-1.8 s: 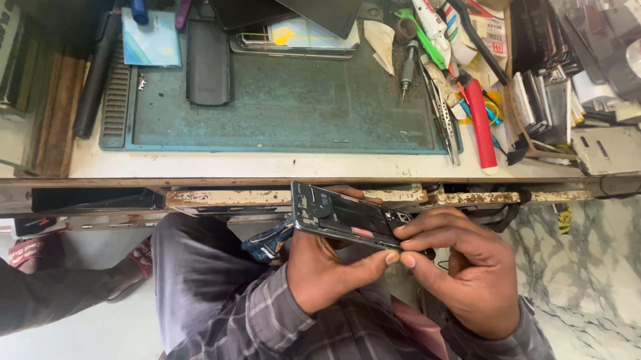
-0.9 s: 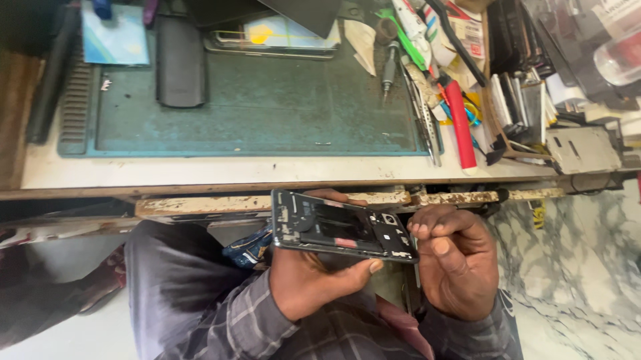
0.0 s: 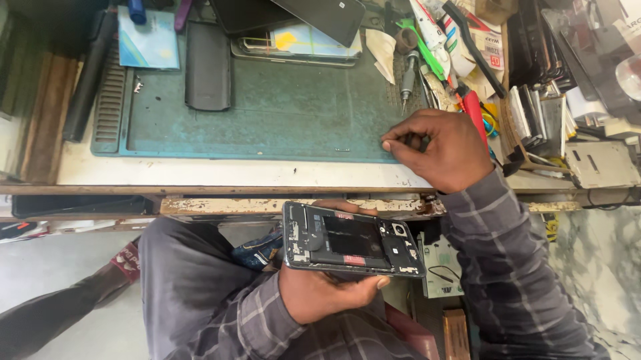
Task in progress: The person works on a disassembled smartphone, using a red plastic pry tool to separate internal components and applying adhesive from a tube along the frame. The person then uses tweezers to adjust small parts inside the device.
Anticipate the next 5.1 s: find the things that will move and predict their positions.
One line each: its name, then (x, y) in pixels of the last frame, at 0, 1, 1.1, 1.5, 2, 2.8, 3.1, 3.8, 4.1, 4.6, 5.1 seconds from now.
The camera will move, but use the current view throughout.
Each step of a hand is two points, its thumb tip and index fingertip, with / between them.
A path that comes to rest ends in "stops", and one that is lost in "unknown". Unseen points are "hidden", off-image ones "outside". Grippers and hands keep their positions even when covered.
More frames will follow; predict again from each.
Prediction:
left hand: (380, 282)/(370, 234) (382, 281)/(368, 244) (380, 285)/(372, 238) (380, 287)/(361, 219) (379, 283)/(368, 232) (378, 280)/(355, 209) (378, 277)/(352, 208) (381, 293)/(363, 213) (380, 296)/(365, 218) (376, 289)/(357, 214) (378, 288)/(368, 228)
right hand: (389, 148)/(389, 139) (386, 148)/(392, 142) (385, 150)/(392, 142) (379, 142)/(382, 135) (383, 146)/(383, 138) (399, 139)/(400, 138) (416, 158)/(409, 162) (395, 155)/(397, 152) (370, 129)/(374, 118) (372, 132)/(370, 123) (361, 130)/(372, 127)

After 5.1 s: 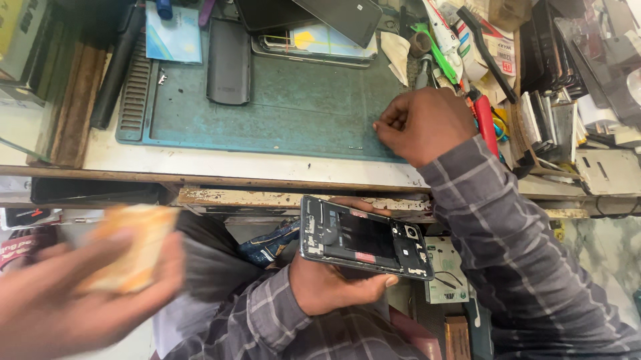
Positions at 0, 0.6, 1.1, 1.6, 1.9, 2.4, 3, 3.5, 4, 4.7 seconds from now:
black smartphone with back cover removed: (366, 238) (386, 260) (389, 260) (387, 257) (382, 252) (369, 233) (358, 222) (360, 227) (362, 235) (370, 235)
left hand: (392, 283)/(385, 223) (406, 311)/(413, 279) (409, 313)/(407, 257) (411, 308)/(406, 244) (405, 304)/(398, 232) (392, 275)/(371, 209) (389, 261)/(364, 197) (399, 264)/(383, 223) (401, 266)/(395, 232) (406, 276)/(396, 244)
right hand: (378, 129)/(388, 127) (388, 127)/(388, 120) (391, 122)/(391, 116) (385, 130)/(392, 123) (410, 132)/(410, 130) (435, 194)/(429, 200) (416, 261)/(424, 249) (414, 263)/(423, 248) (420, 268)/(426, 254) (428, 274)/(428, 260)

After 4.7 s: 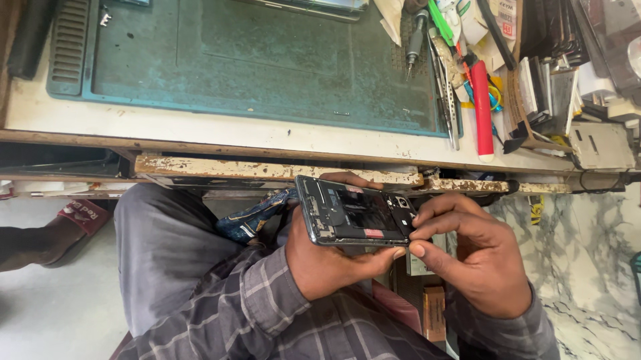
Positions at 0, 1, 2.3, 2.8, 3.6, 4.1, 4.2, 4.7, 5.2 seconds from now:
black smartphone with back cover removed: (358, 212) (354, 216) (345, 213) (336, 224) (241, 282) (236, 292) (235, 291) (230, 301) (237, 293)
left hand: (396, 256)/(387, 222) (395, 255)/(389, 221) (388, 248)/(382, 210) (369, 268)/(363, 219) (255, 315)/(246, 244) (237, 335)/(246, 254) (241, 330)/(245, 251) (245, 338)/(243, 271) (249, 331)/(247, 266)
right hand: (417, 252)/(418, 238) (412, 248)/(421, 235) (404, 248)/(409, 232) (416, 240)/(415, 235) (303, 283)/(302, 279) (325, 279)/(324, 274) (324, 277)/(322, 271) (343, 143)/(352, 143) (363, 108)/(364, 102)

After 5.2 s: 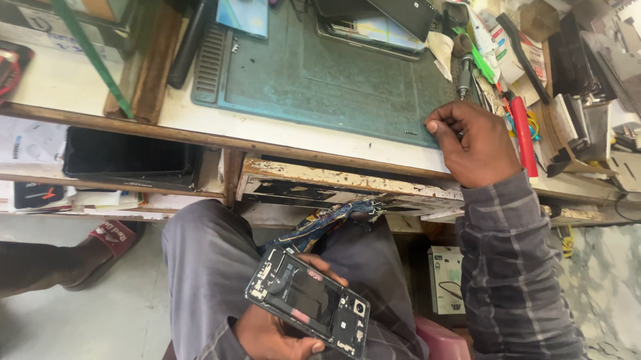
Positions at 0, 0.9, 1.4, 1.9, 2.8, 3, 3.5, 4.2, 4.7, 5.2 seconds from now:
black smartphone with back cover removed: (309, 301) (310, 299) (309, 301) (296, 280) (288, 266) (288, 266) (286, 269) (293, 275) (294, 271) (291, 268)
left hand: (323, 342)/(318, 273) (323, 342)/(321, 268) (323, 341)/(319, 272) (311, 316)/(300, 256) (313, 300)/(293, 245) (315, 300)/(292, 242) (323, 297)/(294, 259) (322, 302)/(309, 265) (326, 302)/(312, 269) (325, 302)/(308, 263)
right hand: (433, 126)/(433, 121) (427, 127)/(432, 121) (424, 129)/(429, 123) (392, 265)/(387, 261) (331, 295)/(333, 283) (334, 292)/(334, 280) (334, 293)/(333, 281) (344, 294)/(343, 280) (344, 296)/(343, 284) (341, 293)/(339, 283)

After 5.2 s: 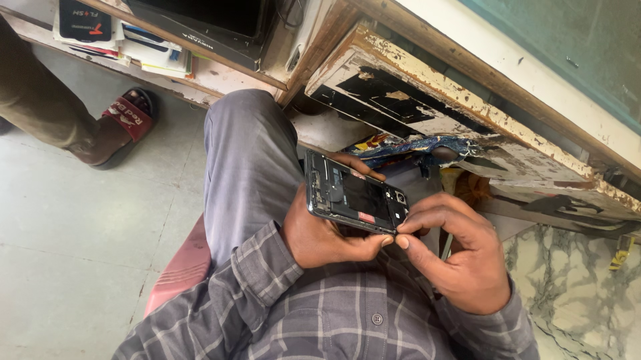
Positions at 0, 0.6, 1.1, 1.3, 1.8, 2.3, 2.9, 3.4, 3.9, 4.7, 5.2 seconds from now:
black smartphone with back cover removed: (356, 196) (355, 194) (355, 193) (355, 194) (353, 193) (353, 192) (354, 191) (356, 193) (358, 198) (365, 202) (368, 206)
left hand: (384, 243)/(381, 196) (381, 241)/(365, 170) (379, 241)/(364, 169) (378, 241)/(364, 170) (379, 241)/(364, 171) (377, 239)/(365, 173) (377, 236)/(368, 175) (369, 226)/(369, 182) (370, 232)/(369, 184) (370, 241)/(379, 180) (370, 243)/(382, 181)
right hand: (403, 240)/(405, 229) (400, 244)/(411, 231) (395, 243)/(400, 234) (397, 240)/(401, 232) (392, 243)/(403, 238) (388, 242)/(403, 238) (387, 242)/(401, 233) (384, 241)/(403, 232) (382, 241)/(397, 232) (381, 250)/(403, 250) (383, 256)/(406, 241)

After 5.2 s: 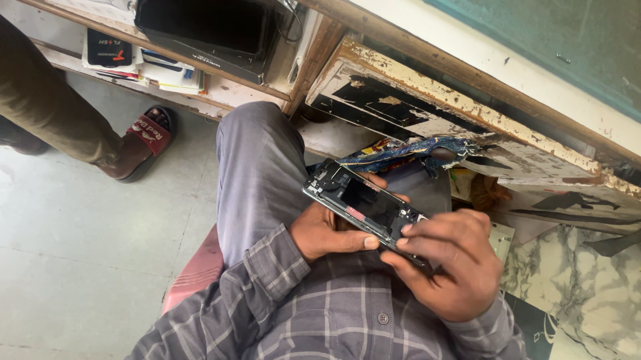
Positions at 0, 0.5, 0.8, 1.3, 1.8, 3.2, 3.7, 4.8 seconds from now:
black smartphone with back cover removed: (369, 208) (375, 213) (383, 224) (389, 232) (393, 227) (424, 207) (425, 210) (401, 220)
left hand: (372, 244)/(383, 184) (382, 259)/(386, 190) (385, 273)/(395, 196) (385, 271)/(386, 194) (392, 250)/(383, 206) (425, 261)/(405, 178) (423, 258)/(410, 177) (403, 256)/(408, 192)
right hand: (385, 256)/(406, 241) (399, 252)/(398, 202) (405, 266)/(398, 198) (411, 272)/(379, 219) (411, 249)/(376, 213) (441, 246)/(399, 228) (438, 246)/(393, 206) (415, 244)/(390, 194)

